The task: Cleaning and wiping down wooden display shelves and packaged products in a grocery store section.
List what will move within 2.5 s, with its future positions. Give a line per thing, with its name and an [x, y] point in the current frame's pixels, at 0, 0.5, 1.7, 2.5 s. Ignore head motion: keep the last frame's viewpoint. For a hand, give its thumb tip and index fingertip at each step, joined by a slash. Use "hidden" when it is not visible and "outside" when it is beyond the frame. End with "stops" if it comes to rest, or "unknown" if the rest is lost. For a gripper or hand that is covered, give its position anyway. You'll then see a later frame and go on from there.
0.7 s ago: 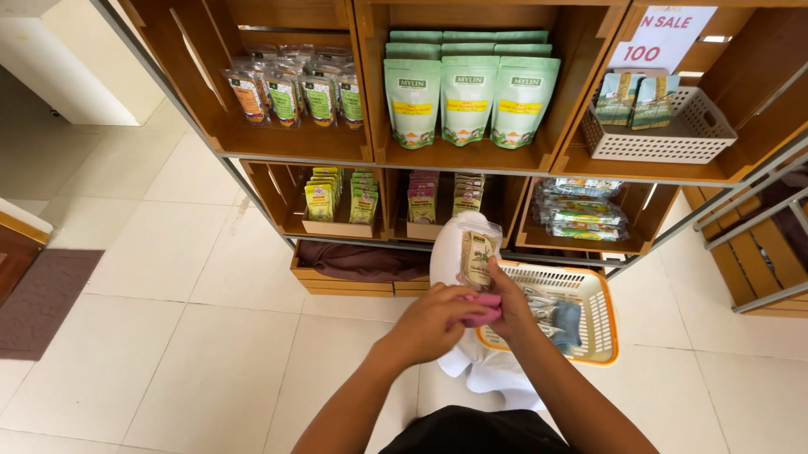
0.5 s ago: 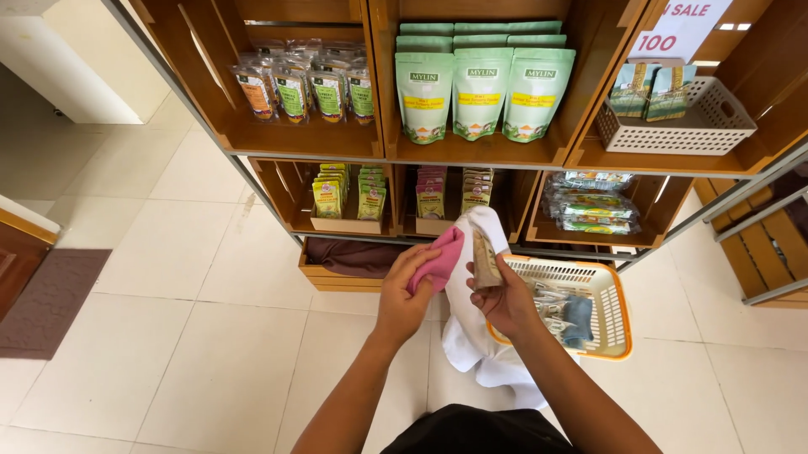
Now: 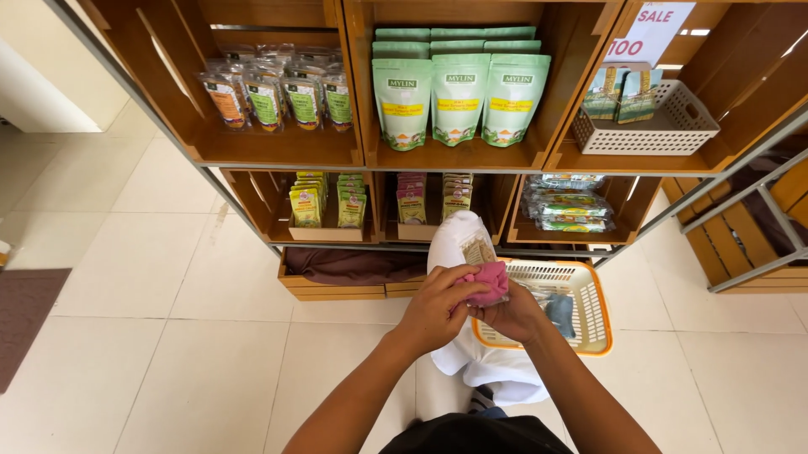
pink cleaning cloth: [487, 282] [482, 200] [521, 147] [452, 39]
clear packet of dried herbs: [478, 256] [508, 225] [529, 174] outside
left hand: [462, 304]/[487, 289] [472, 221]/[485, 195] [510, 165]/[515, 136] [447, 49]/[441, 12]
right hand: [496, 271]/[474, 273] [518, 214]/[477, 232] [549, 168]/[522, 170] [493, 18]/outside

